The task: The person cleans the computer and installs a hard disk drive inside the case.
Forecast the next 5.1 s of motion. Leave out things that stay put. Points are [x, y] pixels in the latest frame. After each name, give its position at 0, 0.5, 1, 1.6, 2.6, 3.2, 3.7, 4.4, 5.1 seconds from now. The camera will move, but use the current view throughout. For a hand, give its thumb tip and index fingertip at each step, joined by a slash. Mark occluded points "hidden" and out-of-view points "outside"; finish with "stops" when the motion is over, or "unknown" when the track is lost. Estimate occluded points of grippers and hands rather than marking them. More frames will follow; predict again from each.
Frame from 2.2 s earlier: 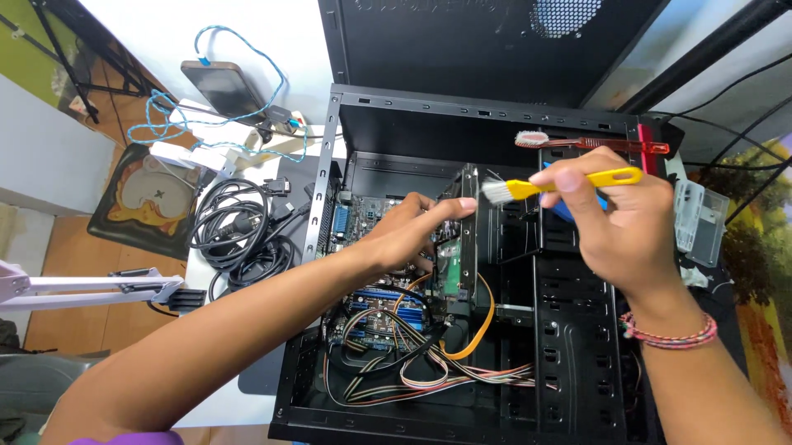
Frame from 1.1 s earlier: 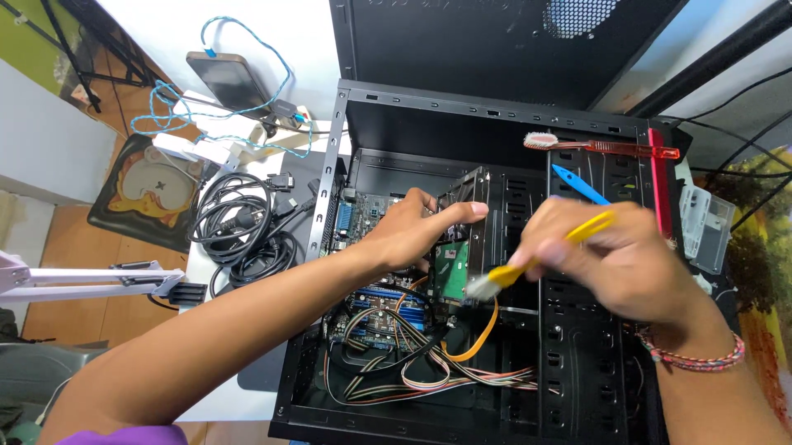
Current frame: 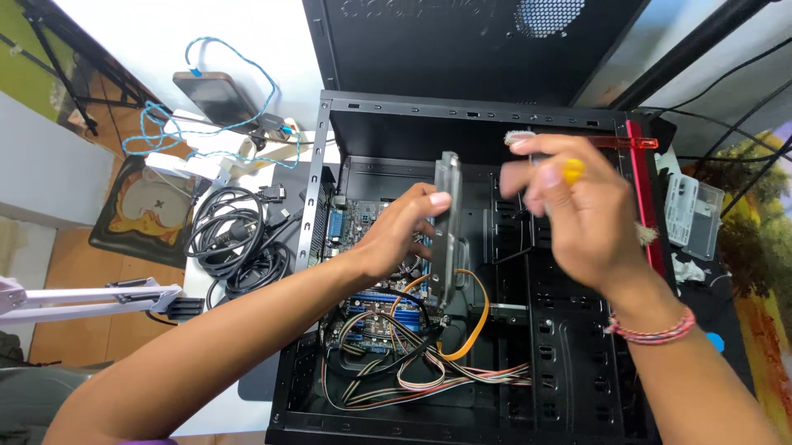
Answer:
silver hard disk drive: [447, 231] [450, 238] [461, 246] [485, 256] [470, 258] [479, 266] [473, 268] [461, 260] [463, 244]
yellow cleaning brush: [569, 172] [483, 203] [493, 204] [494, 217] [601, 219] [526, 239] [525, 231] [543, 270] [557, 237]
left hand: [439, 199]/[450, 205] [429, 195]/[467, 213] [426, 205]/[468, 227] [478, 333]/[482, 172] [456, 333]/[474, 166] [462, 342]/[490, 181] [461, 343]/[482, 162] [448, 338]/[491, 173] [440, 312]/[499, 157]
right hand: [543, 167]/[518, 183] [449, 326]/[471, 157] [468, 317]/[482, 163] [489, 319]/[498, 180] [570, 207]/[552, 192] [474, 337]/[503, 183] [473, 347]/[496, 181] [557, 259]/[540, 262] [568, 229]/[547, 228]

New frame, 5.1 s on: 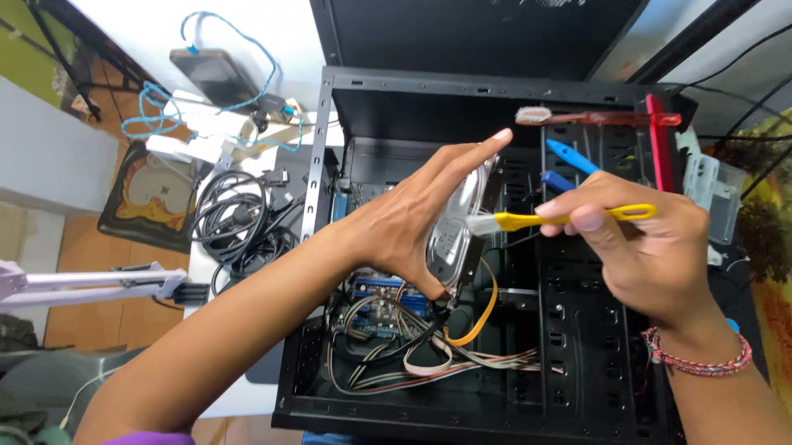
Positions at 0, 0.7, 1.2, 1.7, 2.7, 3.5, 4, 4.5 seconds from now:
silver hard disk drive: [463, 227] [473, 203] [470, 203] [468, 203] [468, 204] [466, 208] stops
yellow cleaning brush: [561, 219] [569, 199] [568, 193] [560, 204] [567, 201] [544, 228] [541, 230] [547, 225]
left hand: [441, 297]/[500, 136] [443, 265]/[520, 121] [444, 264]/[520, 124] [442, 263]/[515, 120] [446, 263]/[516, 122] [446, 268]/[523, 126] [442, 269]/[525, 133] [440, 273]/[530, 141]
right hand: [572, 210]/[550, 210] [574, 193]/[555, 190] [577, 184]/[557, 181] [566, 200]/[548, 193] [578, 198]/[556, 195] [543, 234]/[531, 222] [544, 234]/[527, 224] [548, 224]/[534, 218]

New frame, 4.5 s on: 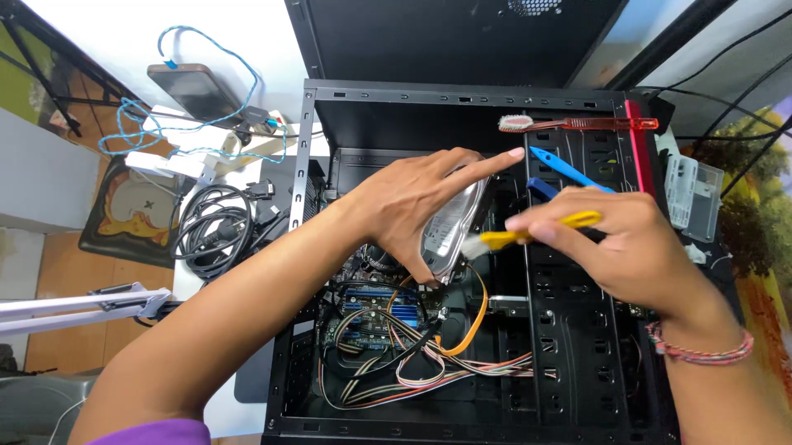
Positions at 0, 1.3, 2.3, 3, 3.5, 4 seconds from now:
silver hard disk drive: [453, 221] [450, 229] [462, 228] [466, 223] [474, 212] [460, 214]
yellow cleaning brush: [532, 232] [525, 217] [579, 170] [589, 162] [585, 167] [572, 192]
left hand: [430, 281]/[513, 150] [423, 284]/[513, 162] [433, 289]/[512, 145] [452, 292]/[507, 132] [453, 286]/[478, 105] [455, 253]/[466, 98]
right hand: [533, 232]/[519, 226] [528, 215]/[516, 210] [588, 162]/[569, 155] [601, 150]/[582, 144] [595, 155]/[574, 154] [588, 181]/[559, 185]

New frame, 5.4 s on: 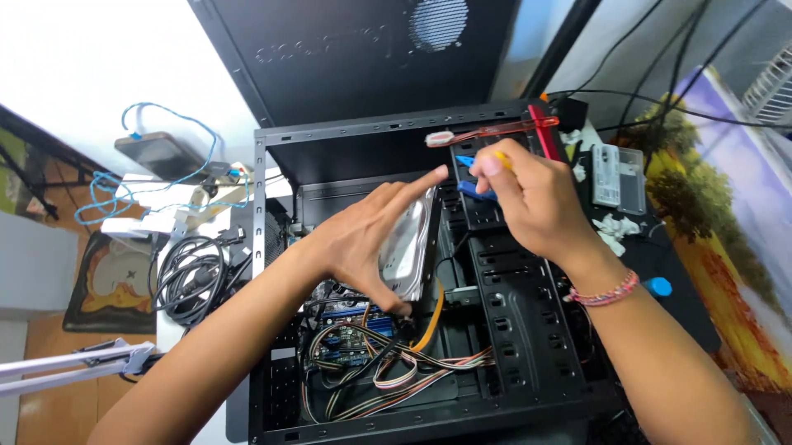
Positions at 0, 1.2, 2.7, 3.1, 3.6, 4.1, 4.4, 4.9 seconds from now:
silver hard disk drive: [411, 245] [510, 320] [522, 299] [520, 298] [522, 297] [520, 291] stops
yellow cleaning brush: [500, 161] [535, 253] [560, 266] [557, 269] [558, 273] [605, 205] [544, 214] [514, 244]
left hand: [404, 309]/[436, 165] [435, 359]/[593, 335] [483, 347]/[511, 229] [485, 343]/[515, 228] [488, 343]/[514, 230] [501, 332]/[513, 225] [478, 230]/[473, 197] [445, 299]/[435, 263]
right hand: [487, 159]/[481, 169] [554, 360]/[514, 254] [545, 352]/[547, 253] [546, 350]/[541, 251] [544, 361]/[540, 246] [609, 185]/[573, 195] [535, 206]/[529, 214] [506, 250]/[501, 248]

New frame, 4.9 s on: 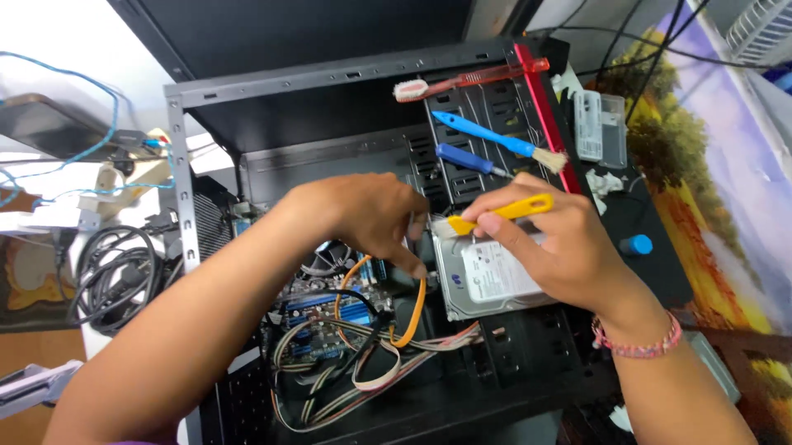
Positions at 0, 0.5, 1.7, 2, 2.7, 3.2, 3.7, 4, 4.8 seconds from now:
yellow cleaning brush: [493, 215] [493, 214] [472, 201] [465, 226] [472, 212] [479, 200] [497, 192] [513, 187] [521, 182]
left hand: [418, 281]/[403, 239] [440, 273]/[407, 246] [414, 256]/[420, 245] [411, 251]/[419, 239] [397, 261]/[410, 238] [424, 281]/[408, 244] [432, 279]/[403, 234] [427, 261]/[424, 219] [432, 281]/[442, 236]
right hand: [483, 224]/[478, 221] [480, 221]/[475, 213] [461, 206]/[459, 207] [452, 237]/[446, 237] [463, 218]/[456, 218] [468, 206]/[467, 209] [484, 195]/[485, 204] [501, 188]/[504, 202] [508, 181]/[512, 195]

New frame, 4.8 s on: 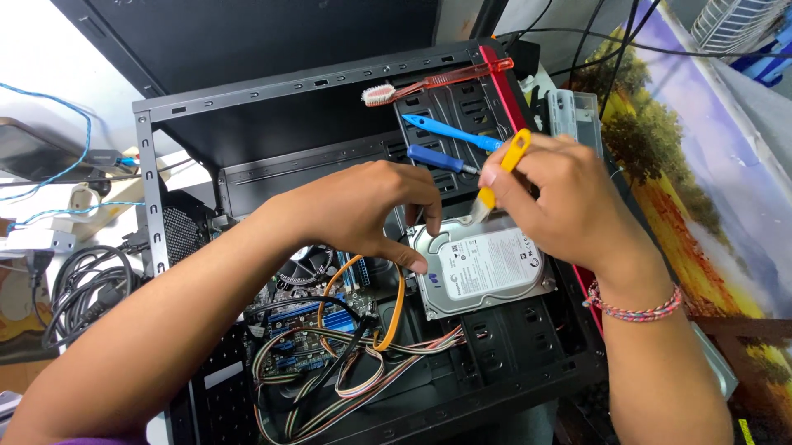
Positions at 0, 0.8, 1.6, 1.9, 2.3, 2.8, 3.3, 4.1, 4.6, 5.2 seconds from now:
yellow cleaning brush: [500, 174] [499, 176] [529, 170] [533, 160] [533, 165] [539, 158] [466, 195] [441, 227] [439, 230] [468, 208]
left hand: [418, 278]/[426, 233] [417, 274]/[428, 229] [459, 320]/[462, 205] [471, 320]/[482, 201] [462, 314]/[479, 199] [461, 296]/[468, 202] [391, 271]/[377, 221] [385, 265]/[381, 222] stops
right hand: [487, 174]/[492, 188] [483, 176]/[487, 193] [519, 161]/[520, 174] [522, 160]/[524, 165] [525, 163]/[525, 170] [529, 155]/[541, 175] [452, 208]/[461, 214] [432, 237]/[427, 233] [430, 242]/[427, 235] [450, 212]/[463, 219]

